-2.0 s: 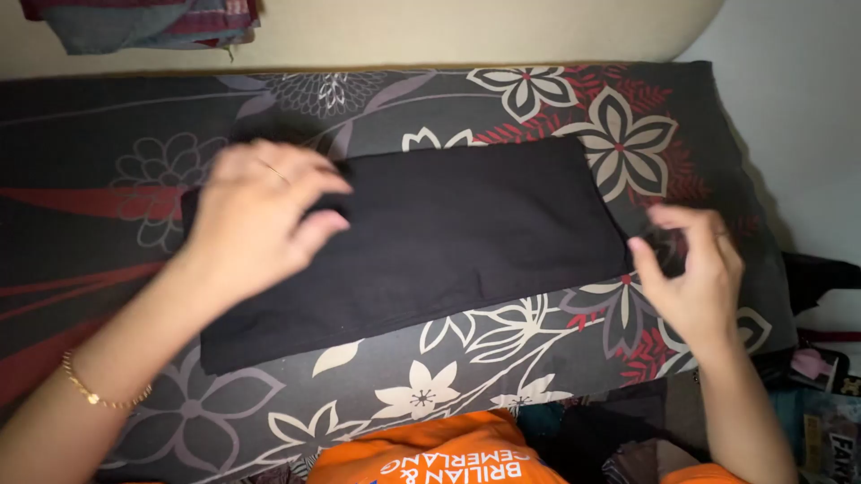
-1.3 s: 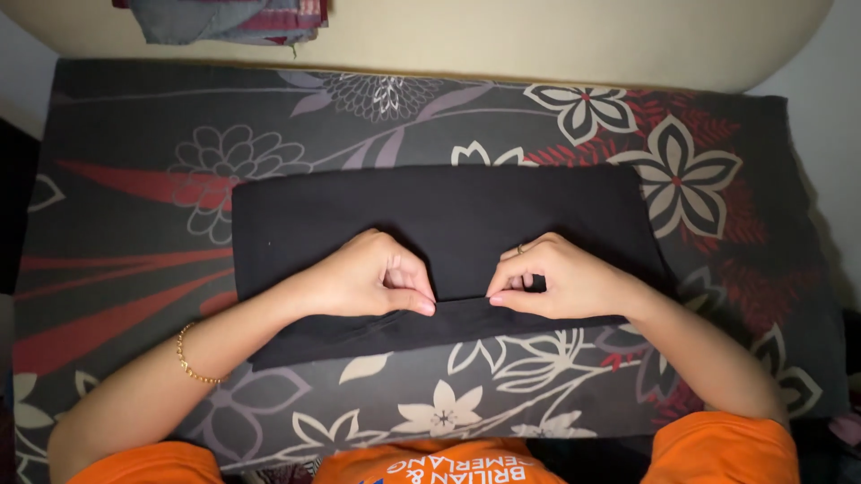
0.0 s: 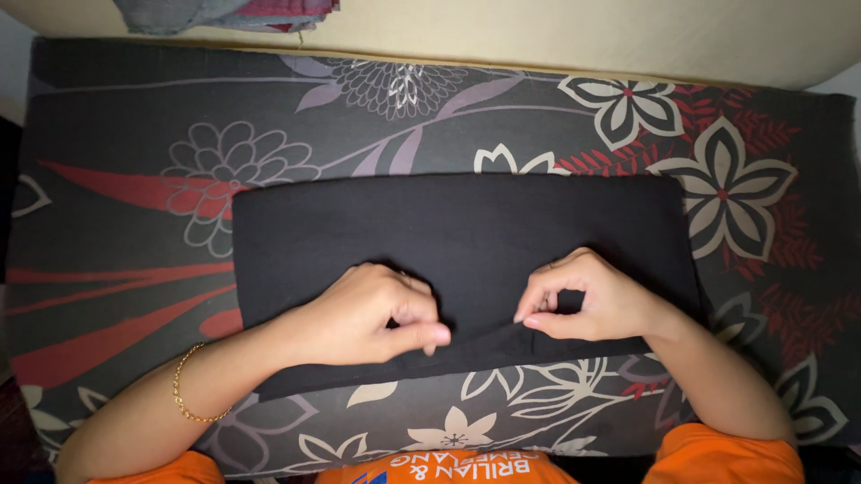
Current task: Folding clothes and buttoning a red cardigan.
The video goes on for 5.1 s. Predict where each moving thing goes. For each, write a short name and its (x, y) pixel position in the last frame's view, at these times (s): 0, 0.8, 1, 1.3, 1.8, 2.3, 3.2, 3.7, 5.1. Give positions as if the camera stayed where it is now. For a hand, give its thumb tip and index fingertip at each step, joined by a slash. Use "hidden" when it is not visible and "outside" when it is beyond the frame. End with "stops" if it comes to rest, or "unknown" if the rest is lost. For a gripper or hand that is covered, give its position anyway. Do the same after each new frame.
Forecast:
black garment: (464, 269) (467, 262) (467, 262) (468, 263) (457, 277) (453, 285) (552, 281) (554, 267) (586, 264)
left hand: (444, 339)/(427, 341) (254, 309)/(198, 277) (273, 288)/(206, 286) (285, 298)/(222, 301) (249, 288)/(194, 213) (244, 319)/(210, 214) (730, 314)/(740, 203) (581, 222)/(581, 163) (542, 262)/(548, 178)
right hand: (530, 319)/(528, 319) (422, 285)/(393, 205) (423, 291)/(400, 205) (435, 314)/(427, 218) (491, 341)/(490, 224) (501, 229)/(479, 158) (773, 222)/(677, 196) (653, 254)/(686, 160) (665, 235)/(699, 239)

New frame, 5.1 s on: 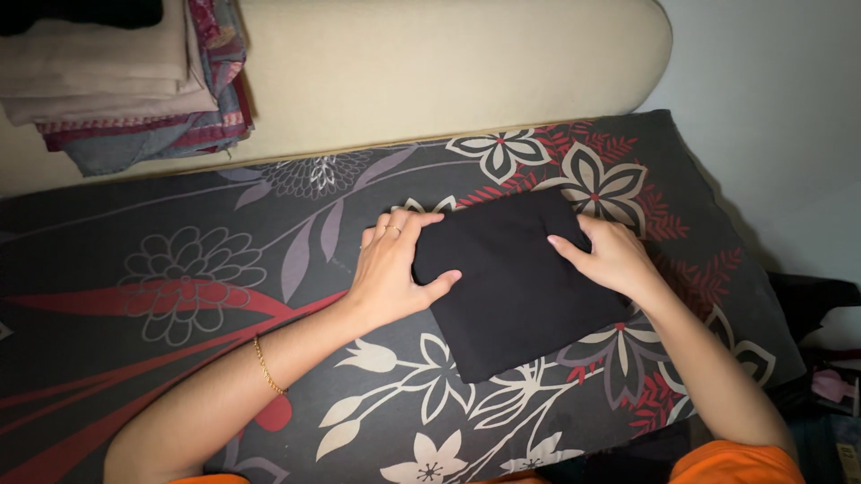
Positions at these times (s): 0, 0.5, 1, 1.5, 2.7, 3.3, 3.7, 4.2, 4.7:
black garment: (511, 282) (519, 268) (400, 254) (236, 200) (309, 306) (296, 305) (472, 232) (421, 256) (419, 273)
left hand: (453, 277)/(437, 214) (451, 282)/(426, 222) (361, 224)/(360, 166) (222, 108)/(217, 97) (295, 232)/(344, 217) (327, 332)/(330, 235) (359, 346)/(347, 276) (336, 267)/(306, 229) (332, 259)/(337, 249)
right hand: (553, 241)/(582, 239) (555, 220)/(549, 196) (395, 197)/(383, 159) (280, 269)/(279, 186) (382, 223)/(346, 204) (318, 239)/(324, 154) (561, 102)/(614, 85) (416, 181)/(413, 123) (375, 224)/(355, 179)

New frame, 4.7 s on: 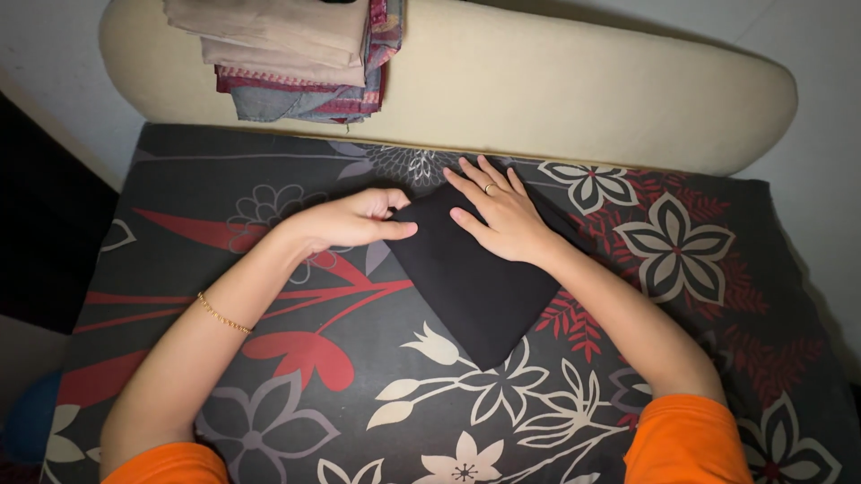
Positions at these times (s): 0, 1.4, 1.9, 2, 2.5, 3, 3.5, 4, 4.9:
black garment: (484, 266) (453, 223) (630, 66) (616, 59) (477, 58) (466, 60) (467, 65) (444, 72) (444, 72)
left hand: (416, 232)/(416, 229) (496, 153)/(504, 138) (592, 79)/outside (575, 54)/outside (483, 43)/(469, 24) (421, 91)/(423, 116) (411, 80)/(405, 73) (425, 91)/(403, 81) (586, 337)/(600, 280)
right hand: (455, 214)/(447, 172) (522, 167)/(559, 105) (487, 122)/(561, 81) (492, 80)/(563, 28) (458, 37)/(459, 16) (543, 57)/(557, 93) (533, 29)/(547, 55) (450, 64)/(475, 3) (741, 372)/(754, 364)

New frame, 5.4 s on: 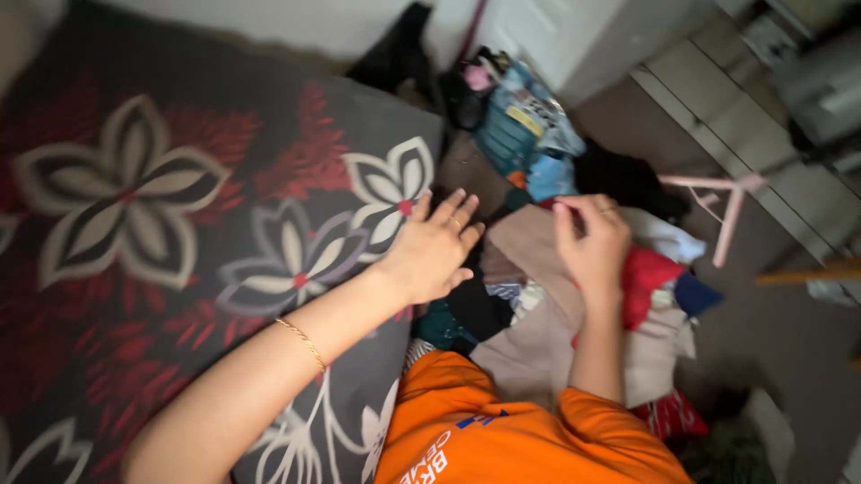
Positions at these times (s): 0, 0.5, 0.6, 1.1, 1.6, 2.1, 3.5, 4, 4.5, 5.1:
folded light beige cloth: (531, 249) (531, 249) (536, 223) (560, 164) hidden outside outside hidden hidden hidden
folded mauve-brown cloth: hidden (589, 205) (589, 205) (589, 205) (589, 205) (589, 205) (589, 205) (589, 205) (589, 205) (549, 279)
left hand: (468, 277)/(478, 224) (478, 280)/(488, 240) (480, 278)/(490, 240) (455, 284)/(423, 188) unknown
right hand: (561, 206)/(563, 206) (512, 254)/(516, 216) (523, 237)/(522, 231) (620, 162)/(610, 126) outside outside outside (458, 291)/(468, 248) (557, 300)/(567, 284) (509, 295)/(500, 278)

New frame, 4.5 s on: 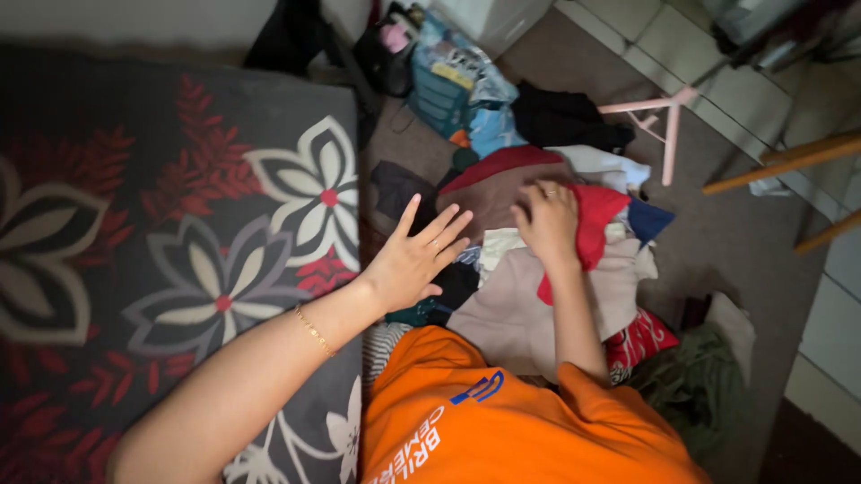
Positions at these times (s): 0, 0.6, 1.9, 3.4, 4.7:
red cardigan: (592, 229) (592, 229) hidden hidden (542, 239)
left hand: (440, 294)/(467, 237) (429, 272)/(438, 229) unknown
right hand: (516, 205)/(523, 188) (476, 220)/(465, 206) outside outside (507, 248)/(576, 226)

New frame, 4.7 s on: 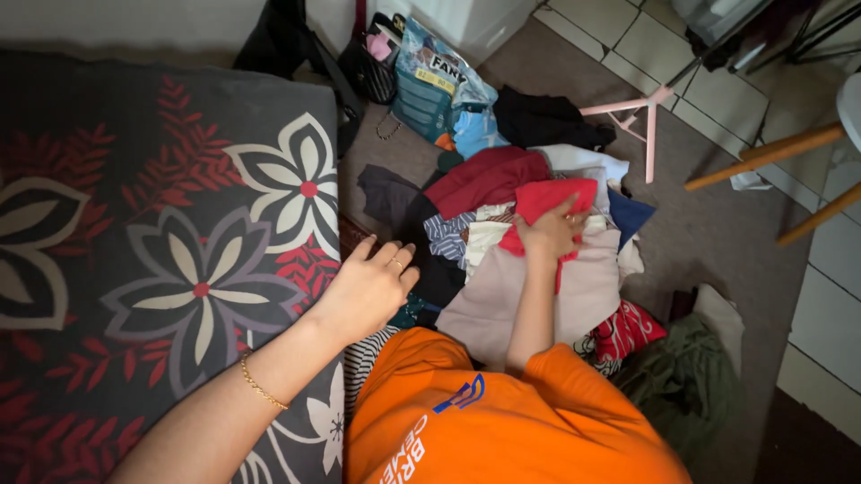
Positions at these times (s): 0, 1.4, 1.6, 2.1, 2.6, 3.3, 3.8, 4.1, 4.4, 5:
red cardigan: (552, 212) hidden hidden hidden outside outside outside outside outside outside

